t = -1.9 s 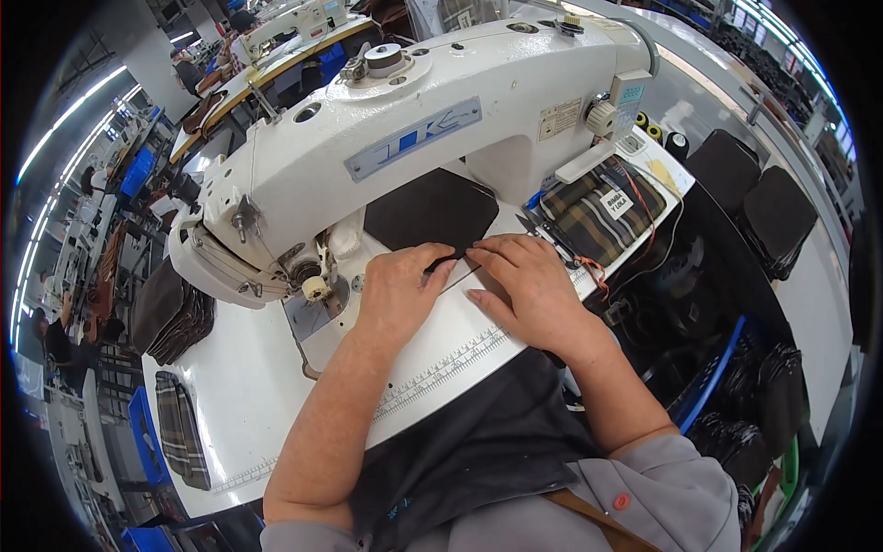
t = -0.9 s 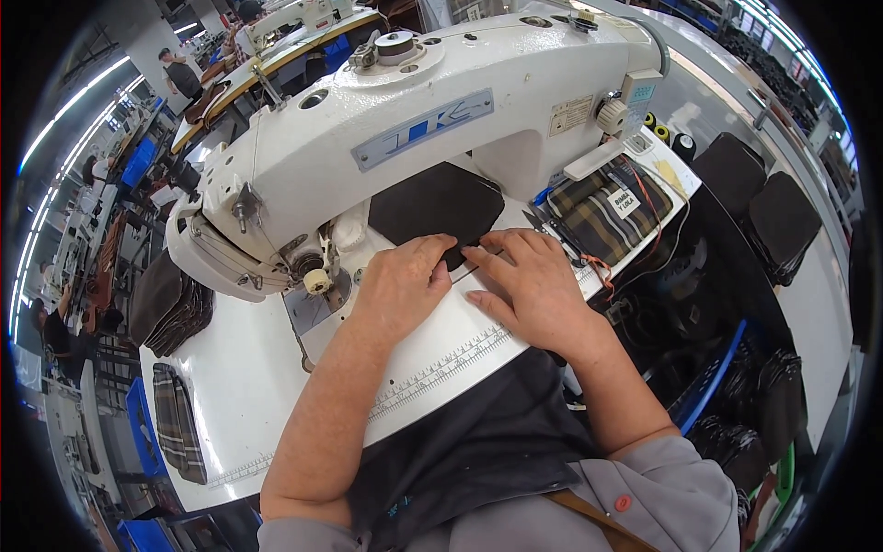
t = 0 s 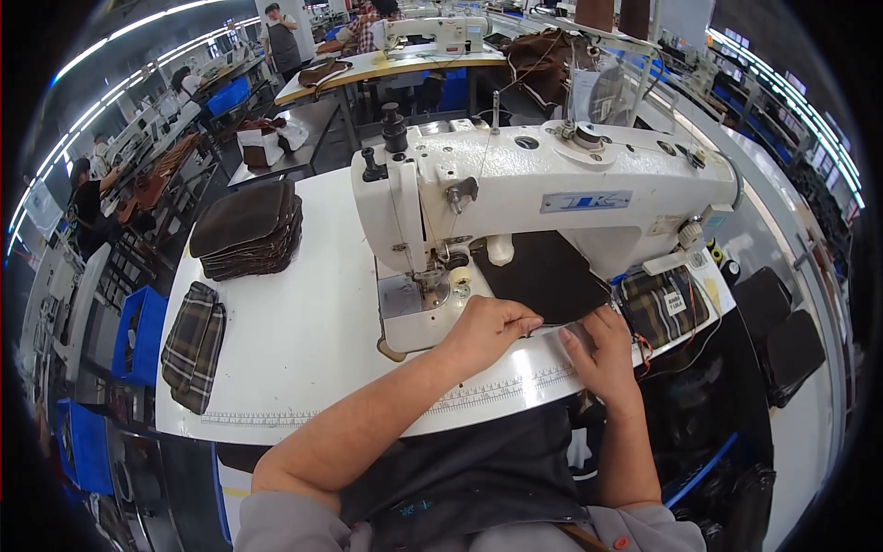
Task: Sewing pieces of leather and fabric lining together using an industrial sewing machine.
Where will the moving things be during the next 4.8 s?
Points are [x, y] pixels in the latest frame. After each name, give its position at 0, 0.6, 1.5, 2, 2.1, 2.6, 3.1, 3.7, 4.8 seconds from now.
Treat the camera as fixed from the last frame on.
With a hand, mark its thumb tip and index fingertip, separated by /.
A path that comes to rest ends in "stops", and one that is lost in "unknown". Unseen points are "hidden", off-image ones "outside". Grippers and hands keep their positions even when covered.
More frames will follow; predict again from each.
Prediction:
black leather panel: [541, 279] [474, 376] [436, 399] [456, 382] [464, 389] [507, 407] [389, 415] [392, 422] [399, 425]
plaid fabric lining piece: [199, 352] [199, 352] [205, 348] [216, 348] [255, 367] [328, 398] [365, 347] [376, 375] hidden
left hand: [535, 322]/[536, 318] [447, 447]/[447, 446] [197, 385]/[185, 366] [250, 365]/[247, 361] [310, 389]/[307, 382] [318, 344]/[304, 329] [356, 341]/[353, 346] [359, 390]/[369, 383] [382, 376]/[383, 368]
right hand: [562, 337]/[572, 321] [547, 356]/[548, 332] [452, 376]/[462, 330] [483, 332]/[487, 336] [491, 335]/[494, 336] [528, 352]/[533, 348] [398, 371]/[403, 365] [415, 390]/[422, 386] [423, 389]/[430, 373]

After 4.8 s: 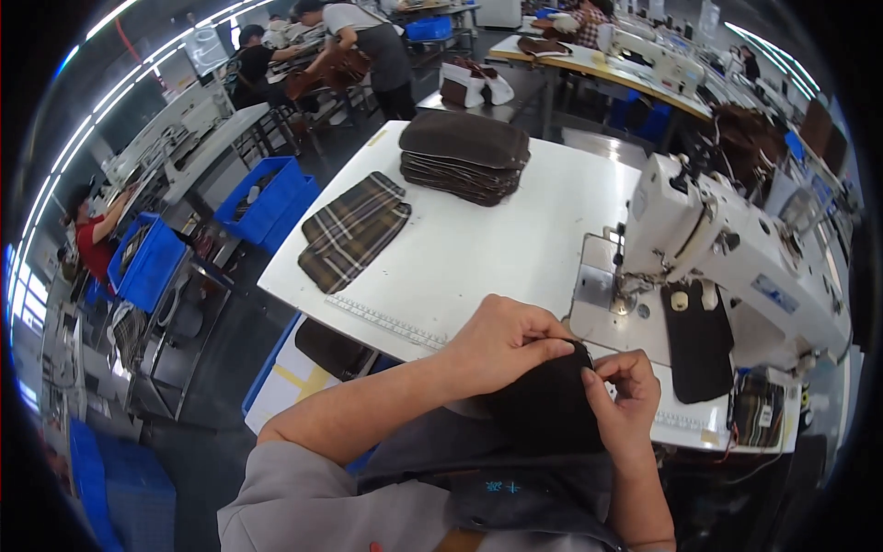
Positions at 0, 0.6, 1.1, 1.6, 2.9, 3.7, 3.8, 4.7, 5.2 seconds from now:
black leather panel: [542, 397] [536, 384] [540, 354] [546, 347] [566, 315] stops
left hand: [560, 347]/[559, 340] [580, 317]/[578, 306] [581, 290]/[580, 283] [592, 281]/[590, 269] [556, 394]/[570, 383] [557, 387]/[568, 383] [556, 389]/[567, 386] [548, 395]/[558, 388] [551, 377]/[557, 375]
right hand: [578, 375]/[593, 364] [593, 356]/[586, 341] [600, 340]/[592, 321] [609, 336]/[600, 313] [592, 405]/[597, 391] [568, 428]/[578, 402] [567, 429]/[578, 402] [583, 416]/[591, 412] [585, 408]/[594, 397]

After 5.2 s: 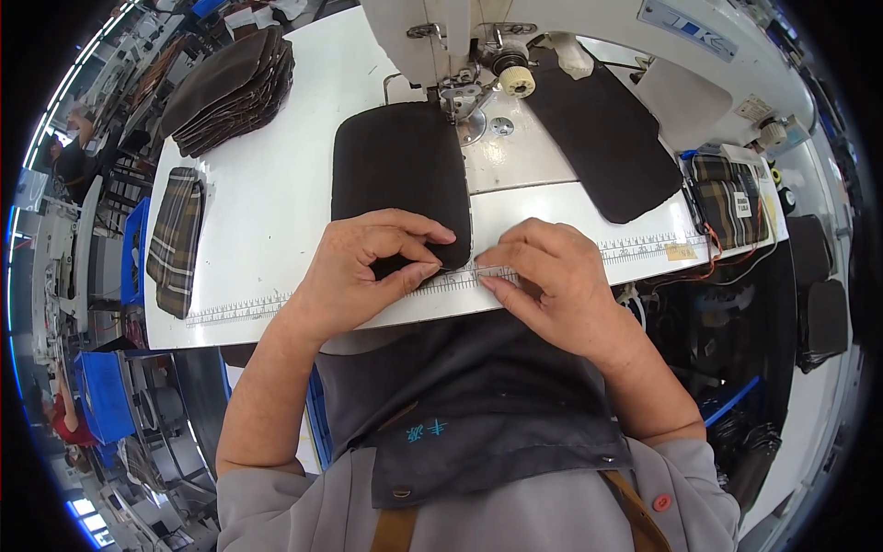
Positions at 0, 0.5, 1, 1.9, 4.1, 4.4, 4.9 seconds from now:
black leather panel: [400, 182] [396, 185] [394, 182] [424, 94] [453, 296] [463, 295] [451, 302]
plaid fabric lining piece: hidden [439, 272] [432, 262] [421, 244] [272, 256] [220, 248] [176, 250]
left hand: [424, 268]/[429, 264] [418, 253]/[427, 248] [421, 282]/[435, 254] [462, 216]/[456, 176] [253, 218]/[208, 190] [206, 218]/[200, 205] [400, 257]/[384, 216]
right hand: [491, 287]/[492, 269] [479, 278]/[479, 240] [479, 275]/[473, 256] [487, 152]/[482, 129] [486, 229]/[491, 231] [506, 228]/[512, 230] [473, 247]/[476, 244]

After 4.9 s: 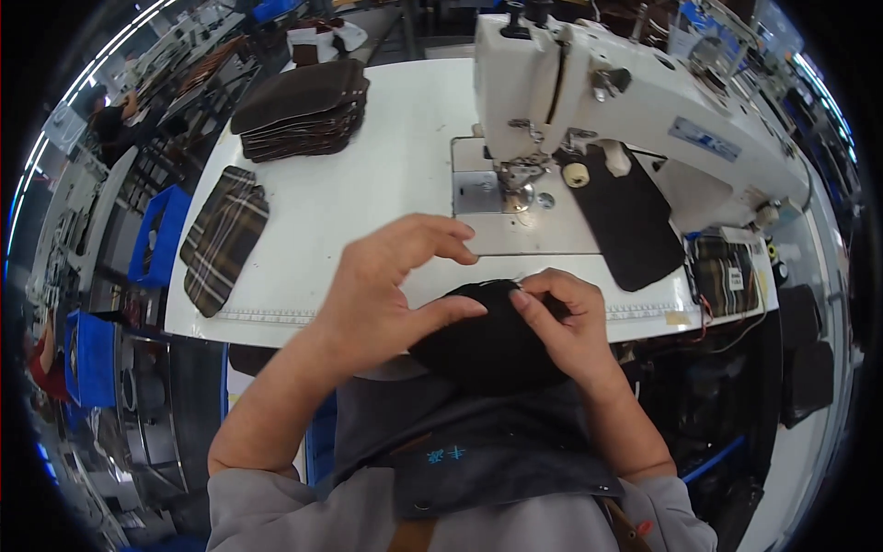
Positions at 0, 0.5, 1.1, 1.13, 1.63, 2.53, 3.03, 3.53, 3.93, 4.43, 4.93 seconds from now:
black leather panel: [490, 341] [489, 351] [438, 314] [438, 312] [450, 273] [458, 265] [474, 246] stops
left hand: [460, 297]/[455, 260] [491, 306]/[491, 297] [457, 224]/[452, 219] [459, 220]/[453, 215] [484, 189]/[477, 184] [480, 185]/[474, 179] unknown
right hand: [514, 298]/[516, 296] [510, 320]/[509, 310] [503, 294]/[480, 260] [504, 290]/[480, 258] [517, 251]/[500, 231] [522, 244]/[509, 222] [527, 255]/[513, 230] [523, 309]/[528, 270] [517, 333]/[523, 297] [514, 347]/[514, 330] [517, 348]/[521, 333]

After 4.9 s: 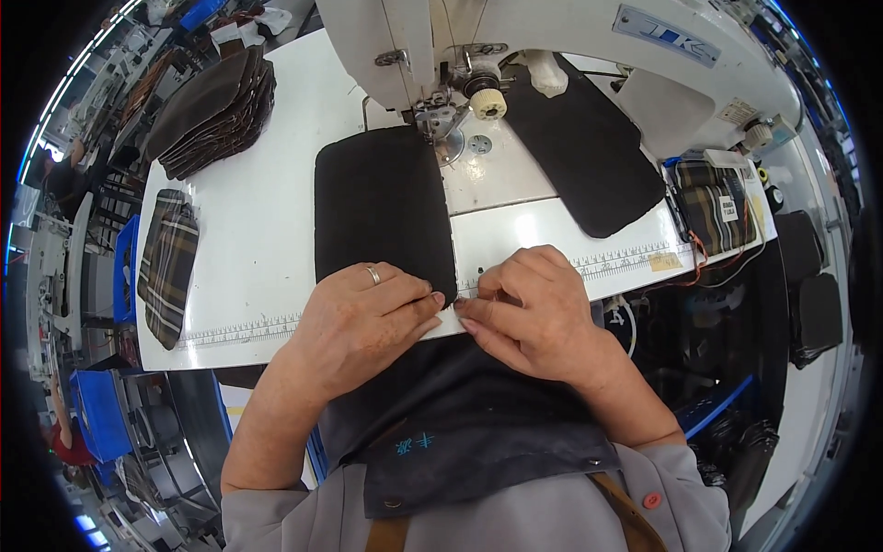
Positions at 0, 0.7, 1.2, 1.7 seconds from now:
left hand: [424, 312]/[436, 301] [421, 305]/[425, 294] [407, 304]/[416, 287] [409, 315]/[447, 295]
right hand: [473, 322]/[471, 306] [474, 296]/[463, 281] [477, 300]/[464, 285] [483, 306]/[474, 291]

